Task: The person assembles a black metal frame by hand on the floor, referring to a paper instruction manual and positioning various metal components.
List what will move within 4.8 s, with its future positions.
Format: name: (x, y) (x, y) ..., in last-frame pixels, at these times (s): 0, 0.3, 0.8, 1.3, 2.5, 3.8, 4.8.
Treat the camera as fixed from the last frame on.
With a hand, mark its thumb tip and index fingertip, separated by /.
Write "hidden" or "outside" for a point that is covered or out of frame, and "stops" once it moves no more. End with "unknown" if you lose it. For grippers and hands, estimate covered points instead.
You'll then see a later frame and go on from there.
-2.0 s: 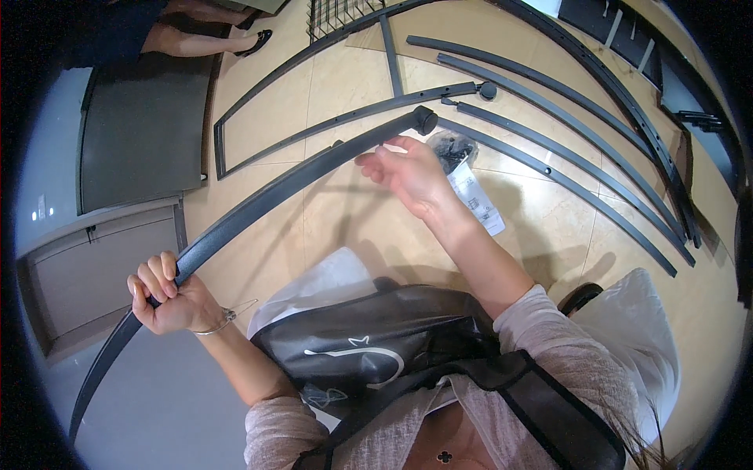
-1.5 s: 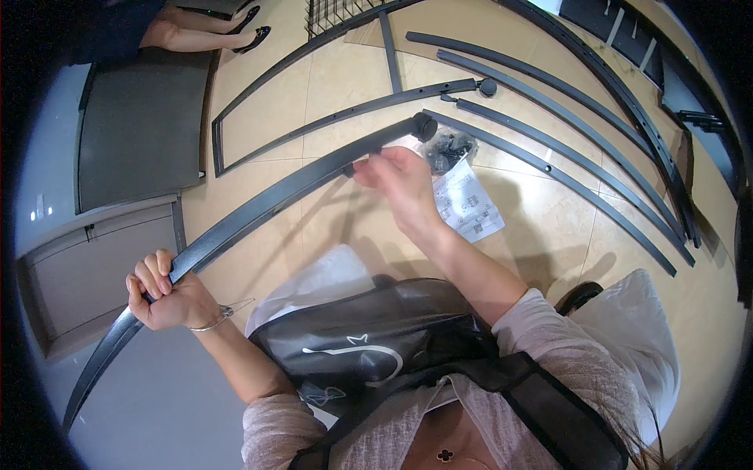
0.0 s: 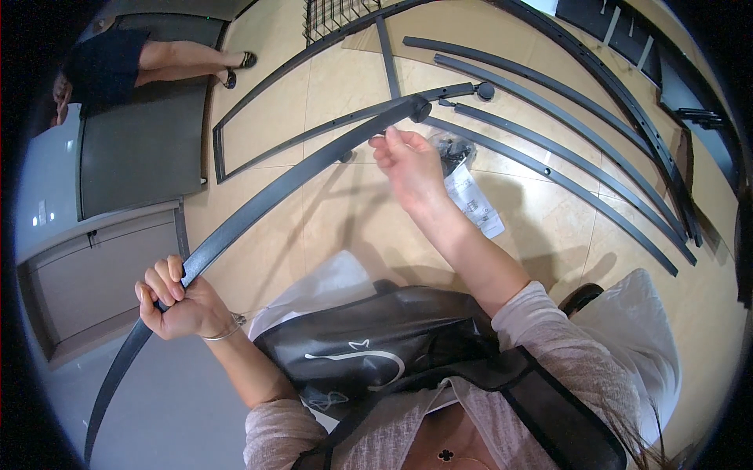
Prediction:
black metal side frame with casters: (241, 221) (242, 220) (240, 227) (242, 226) (303, 245) (247, 257) (332, 271)
small black bolt: (382, 134) (376, 138) (378, 147) (384, 146) hidden (365, 135) hidden
left hand: (140, 294)/(158, 308) (138, 301)/(157, 315) (134, 301)/(154, 314) (135, 300)/(155, 312) (210, 370)/(220, 369) (165, 336)/(176, 342) (298, 282)/(306, 283)
right hand: (390, 130)/(383, 136) (384, 134)/(374, 141) (389, 149)/(381, 152) (392, 145)/(382, 150) (415, 156)/(406, 151) (372, 134)/(363, 141) (380, 222)/(381, 220)

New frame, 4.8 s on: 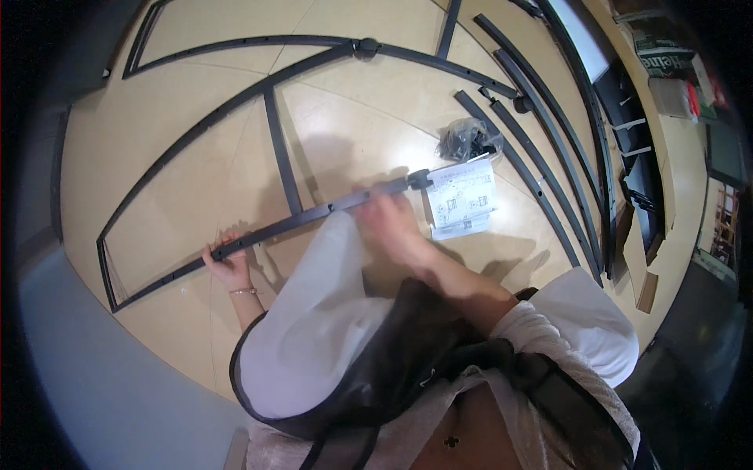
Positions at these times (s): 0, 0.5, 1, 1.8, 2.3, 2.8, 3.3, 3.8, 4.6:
black metal side frame with casters: (253, 237) (246, 245) (264, 235) (258, 240) (266, 231) (266, 230) (263, 231) (262, 233) (265, 238)
black metal crossbar tube with center hole: (539, 193) (539, 193) (539, 193) (541, 188) (587, 200) (615, 245) (586, 269) (585, 253) (542, 193)
left hand: (204, 250)/(216, 252) (292, 220)/(283, 222) (358, 202)/(357, 202) (343, 200)/(349, 198) (351, 198)/(358, 195) (352, 196)/(358, 190) (355, 196)/(358, 190) (357, 198)/(358, 191) (348, 203)/(351, 197)
right hand: (373, 193)/(368, 189) (372, 192)/(371, 193) (381, 200)/(380, 199) (549, 189)/(535, 183) (596, 239)/(592, 224) (622, 264)/(617, 260) (639, 261)/(629, 247) (597, 237)/(602, 228) (505, 157)/(518, 155)

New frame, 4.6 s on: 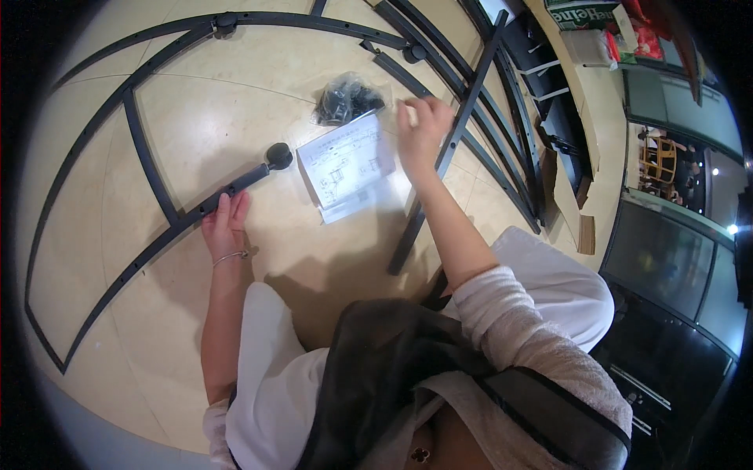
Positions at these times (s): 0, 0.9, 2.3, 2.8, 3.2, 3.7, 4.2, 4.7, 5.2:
black metal crossbar tube with center hole: (453, 145) (453, 145) (155, 369) (151, 342) (136, 346) (96, 340) (130, 321) (128, 327) (130, 345)
small flat black wrench: (369, 47) (388, 99) (372, 145) stops
right hand: (401, 110)/(416, 106) (391, 116)/(398, 109) (163, 206)/(192, 237) (156, 231)/(182, 240) (143, 242)/(170, 237) unknown

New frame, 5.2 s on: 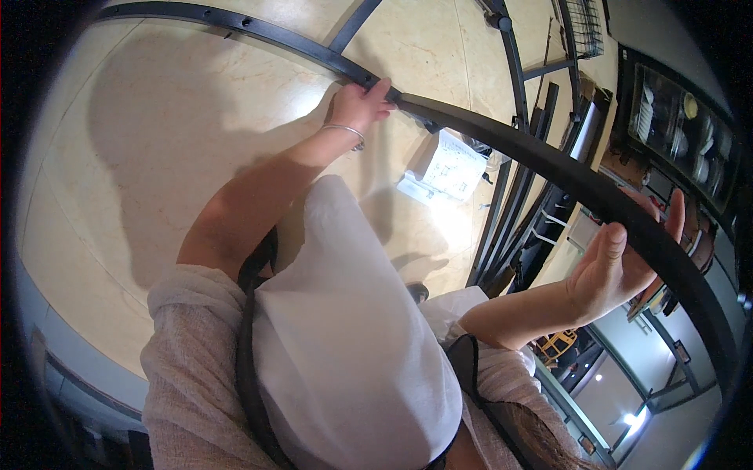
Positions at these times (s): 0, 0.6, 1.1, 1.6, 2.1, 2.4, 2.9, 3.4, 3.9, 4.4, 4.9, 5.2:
black metal crossbar tube with center hole: (619, 206) (619, 198) (619, 176) (615, 184) (612, 184) (612, 197) (612, 181) (609, 161) (610, 190) (614, 165) (613, 168) (608, 179)
right hand: (613, 224)/(672, 192) (620, 195)/(667, 174) (614, 195)/(659, 172) (586, 185)/(629, 164) (600, 192)/(657, 159) (599, 189)/(654, 164) (591, 187)/(650, 168) (592, 175)/(648, 118) (588, 191)/(622, 159) (609, 180)/(652, 146) (586, 160)/(658, 154) (578, 158)/(647, 144)

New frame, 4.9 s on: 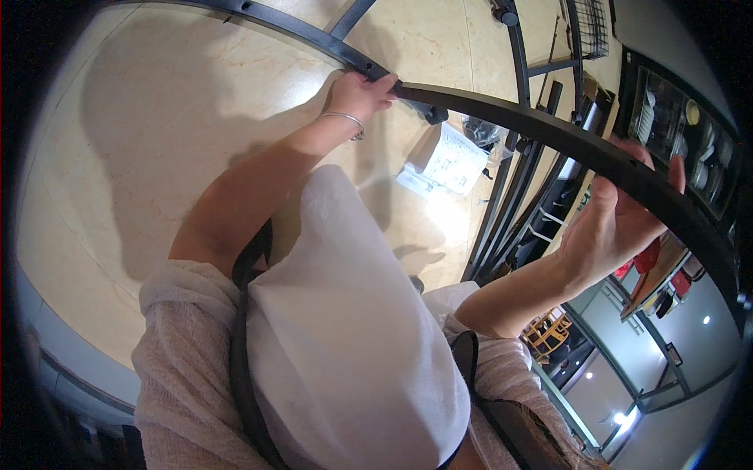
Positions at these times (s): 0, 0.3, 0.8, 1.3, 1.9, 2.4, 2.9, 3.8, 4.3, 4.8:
black metal crossbar tube with center hole: (627, 172) (622, 183) (624, 178) (620, 183) (623, 181) (623, 179) (627, 175) (615, 177) (607, 165) (611, 161)
right hand: (602, 161)/(671, 160) (594, 159)/(661, 149) (582, 160)/(634, 143) (572, 164)/(628, 149) (599, 162)/(637, 156) (587, 144)/(623, 139) (566, 145)/(602, 134) (555, 147)/(581, 120) (555, 127)/(579, 131) (566, 138)/(591, 129)

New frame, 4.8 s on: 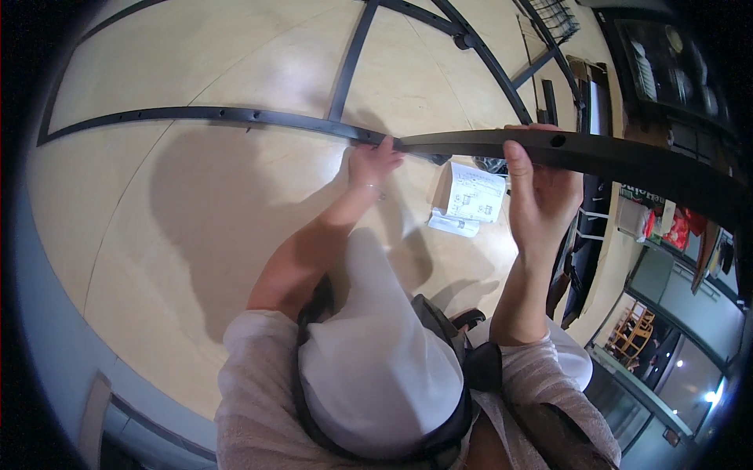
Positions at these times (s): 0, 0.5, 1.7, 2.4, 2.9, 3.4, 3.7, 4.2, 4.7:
black metal crossbar tube with center hole: (559, 147) (564, 151) (558, 146) (553, 151) (543, 142) (540, 142) (543, 141) (542, 137) (551, 145)
left hand: (386, 140)/(389, 143) (389, 140)/(389, 147) (387, 137)/(387, 144) (389, 137)/(390, 144) (388, 135)/(387, 143) (385, 129)/(388, 137) (392, 132)/(395, 144) (388, 130)/(393, 143) (374, 129)/(371, 155)
right hand: (508, 149)/(531, 128) (503, 147)/(520, 125) (492, 142)/(517, 129) (543, 190)/(521, 138) (559, 103)/(537, 143) (539, 130)/(537, 139) (559, 123)/(552, 154) (547, 106)/(541, 138) (525, 104)/(524, 128)

